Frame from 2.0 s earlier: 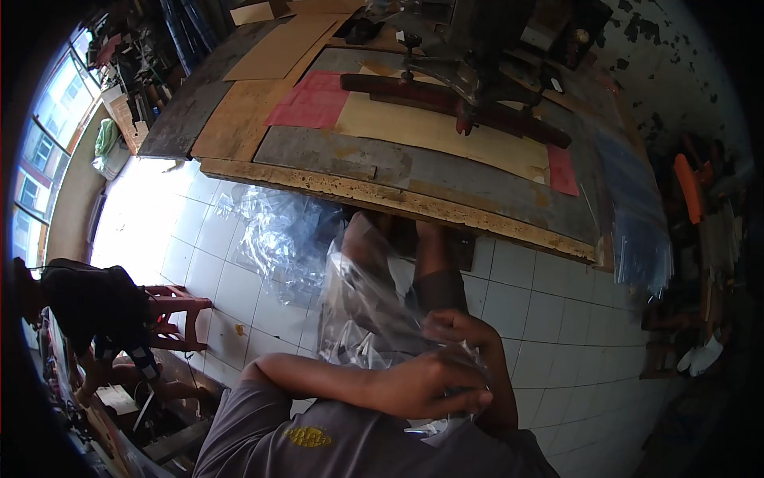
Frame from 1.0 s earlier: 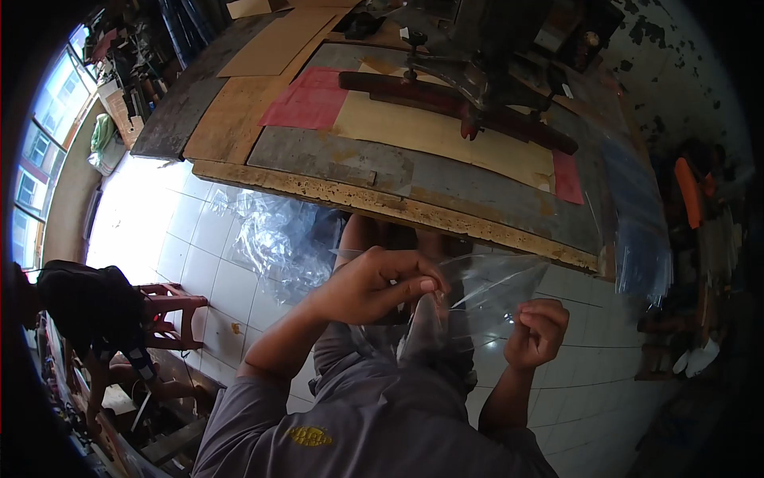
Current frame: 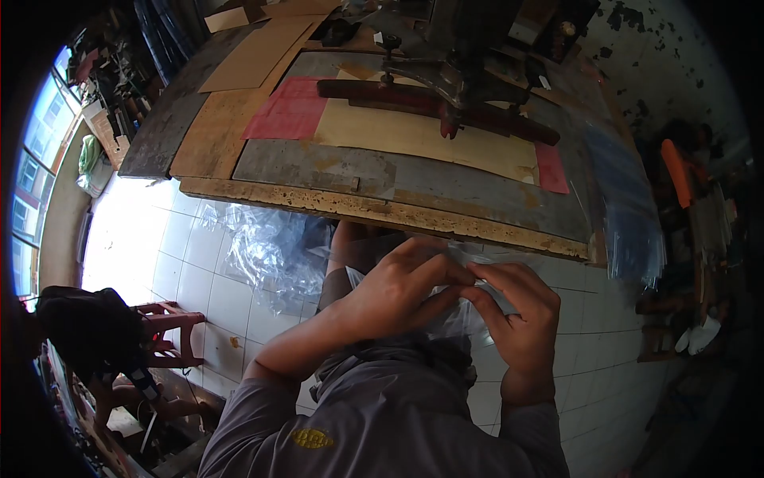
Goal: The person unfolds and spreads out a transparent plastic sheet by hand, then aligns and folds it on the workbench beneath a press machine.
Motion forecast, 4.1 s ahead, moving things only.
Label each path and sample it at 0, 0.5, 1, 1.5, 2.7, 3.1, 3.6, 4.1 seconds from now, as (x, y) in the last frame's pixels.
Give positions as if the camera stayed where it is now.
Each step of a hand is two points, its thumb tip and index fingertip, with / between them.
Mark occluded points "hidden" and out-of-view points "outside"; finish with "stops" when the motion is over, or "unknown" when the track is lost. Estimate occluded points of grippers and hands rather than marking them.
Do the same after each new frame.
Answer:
transparent plastic sheet: (442, 305) (457, 295) (461, 287) (463, 285) (463, 277) (465, 279) (451, 289) (437, 298)
left hand: (459, 292)/(461, 276) (419, 273)/(409, 263) (387, 232)/(378, 222) (365, 218)/(357, 168) (366, 217)/(375, 198) (380, 211)/(385, 220) (354, 203)/(362, 194) (344, 208)/(349, 192)
right hand: (466, 293)/(474, 263) (521, 262)/(524, 250) (578, 263)/(574, 258) (581, 237)/(570, 235) (576, 237)/(567, 235) (576, 240)/(568, 234) (558, 247)/(547, 232) (532, 268)/(532, 241)

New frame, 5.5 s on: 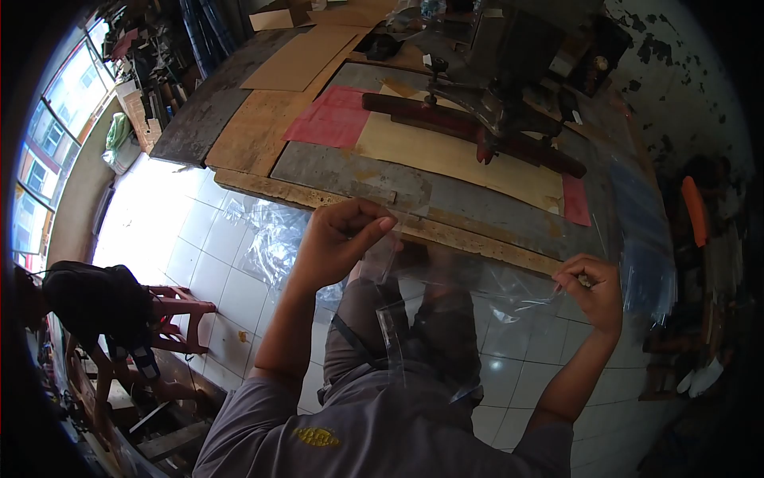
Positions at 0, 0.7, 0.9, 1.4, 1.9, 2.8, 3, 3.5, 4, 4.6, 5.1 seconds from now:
transparent plastic sheet: (460, 313) (466, 317) (468, 320) (467, 323) (459, 322) (447, 317) (447, 316) (446, 317) (442, 317) (444, 307) (473, 251)
left hand: (389, 222)/(392, 220) (395, 226)/(395, 218) (394, 225)/(396, 217) (390, 214)/(392, 206) (364, 194)/(364, 184) (340, 218)/(342, 212) (339, 220)/(341, 213) (339, 222)/(342, 213) (333, 227)/(337, 220) (351, 213)/(351, 205) (407, 184)/(396, 153)
right hand: (561, 278)/(561, 282) (567, 277)/(566, 276) (568, 274)/(567, 276) (579, 268)/(581, 270) (578, 250)/(583, 257) (547, 280)/(566, 277) (546, 280)/(565, 275) (546, 283)/(566, 274) (550, 283)/(578, 260) (561, 244)/(583, 235) (562, 209)/(575, 208)

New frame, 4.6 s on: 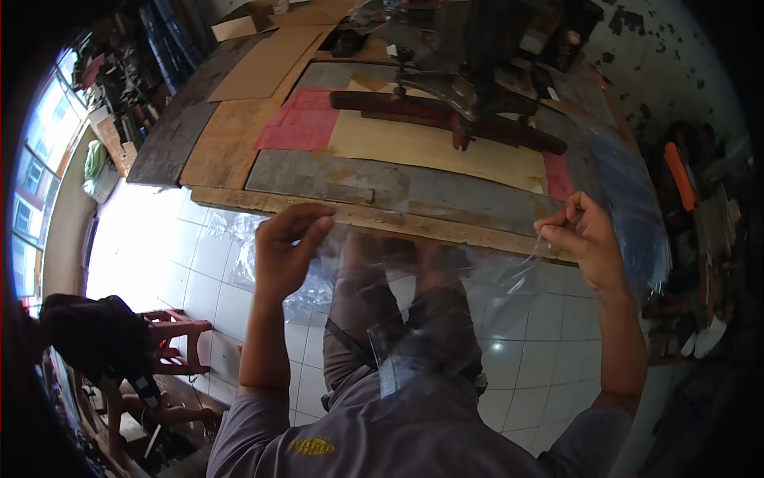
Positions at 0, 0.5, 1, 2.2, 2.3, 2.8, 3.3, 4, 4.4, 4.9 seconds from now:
transparent plastic sheet: (432, 305) (457, 242) (453, 226) (457, 206) (457, 205) (458, 203) (450, 203) (450, 190) (457, 196) (460, 190)
left hand: (327, 219)/(326, 210) (381, 181)/(367, 151) (394, 140)/(396, 137) (402, 173)/(398, 141) (398, 174)/(396, 141) (400, 174)/(397, 140) (400, 164)/(391, 133) stops
right hand: (547, 227)/(569, 216) (545, 189)/(558, 187) (525, 161)/(530, 156) (526, 180)/(524, 165) (526, 180)/(524, 167) (528, 173)/(525, 164) (523, 163)/(521, 155) stops

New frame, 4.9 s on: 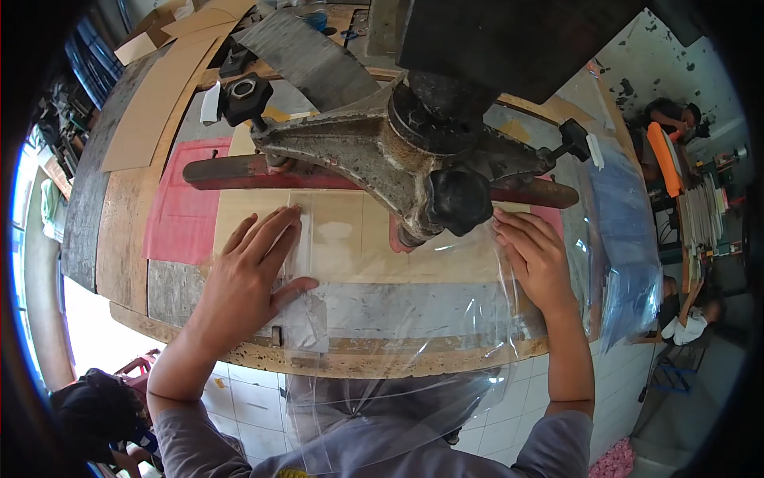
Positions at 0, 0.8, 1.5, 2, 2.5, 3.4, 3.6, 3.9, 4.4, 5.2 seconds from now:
left hand: (311, 285)/(291, 227) (313, 285)/(293, 223) (310, 279)/(298, 224) (308, 279)/(293, 227) (307, 278)/(289, 227) (308, 279)/(292, 228) (310, 280)/(294, 228) (308, 279)/(294, 226) (309, 300)/(294, 240) (241, 341)/(222, 303)
right hand: (505, 241)/(501, 226) (508, 236)/(505, 224) (506, 238)/(504, 227) (504, 238)/(501, 227) (504, 239)/(503, 227) (507, 237)/(503, 226) (506, 238)/(504, 227) (507, 237)/(506, 225) (513, 245)/(515, 235) (549, 317)/(552, 301)

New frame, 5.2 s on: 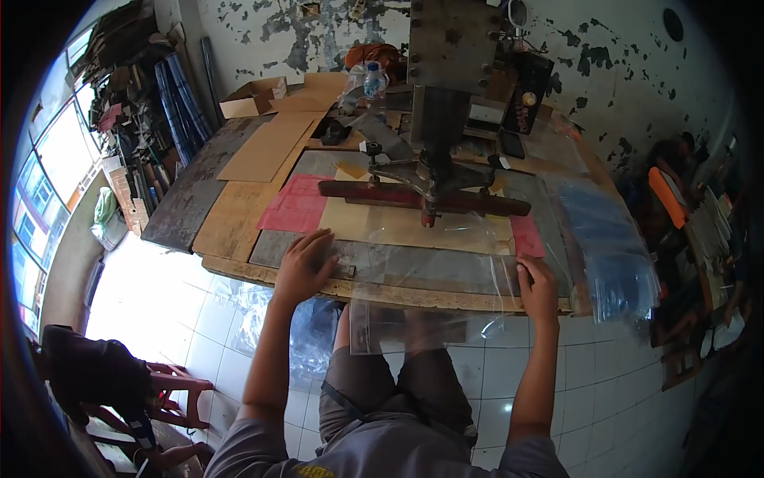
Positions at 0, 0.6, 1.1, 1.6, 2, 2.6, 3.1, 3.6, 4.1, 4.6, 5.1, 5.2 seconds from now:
left hand: (333, 260)/(330, 236) (327, 293)/(319, 272) (333, 301)/(320, 278) (339, 304)/(303, 283) (339, 302)/(317, 282) (341, 299)/(326, 285) stops
right hand: (522, 267)/(522, 257) (532, 317)/(548, 294) (518, 332)/(537, 304) (518, 323)/(540, 301) (521, 321)/(531, 301) (520, 323)/(540, 303) (511, 317)/(532, 300) (507, 318)/(529, 302) unknown

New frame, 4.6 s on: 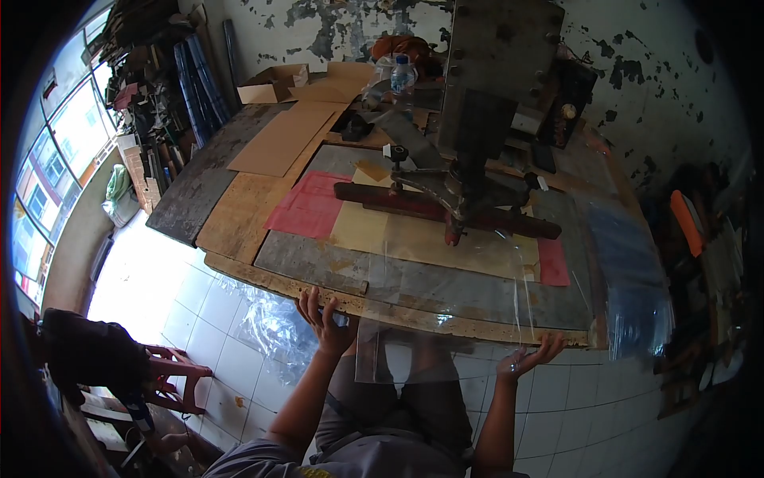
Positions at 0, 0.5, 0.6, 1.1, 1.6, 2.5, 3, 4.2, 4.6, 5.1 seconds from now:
transparent plastic sheet: (446, 305) (446, 305) (446, 305) (446, 305) (446, 305) (446, 305) (446, 305) (453, 320) (449, 321) (449, 311)
right hand: (524, 349)/(546, 334) (524, 349)/(546, 334) (523, 349)/(546, 334) (523, 349)/(546, 334) (523, 348)/(546, 334) (525, 348)/(548, 334) (557, 340)/(556, 323) (539, 306)/(535, 300) (536, 311)/(535, 307) (530, 313)/(532, 306)

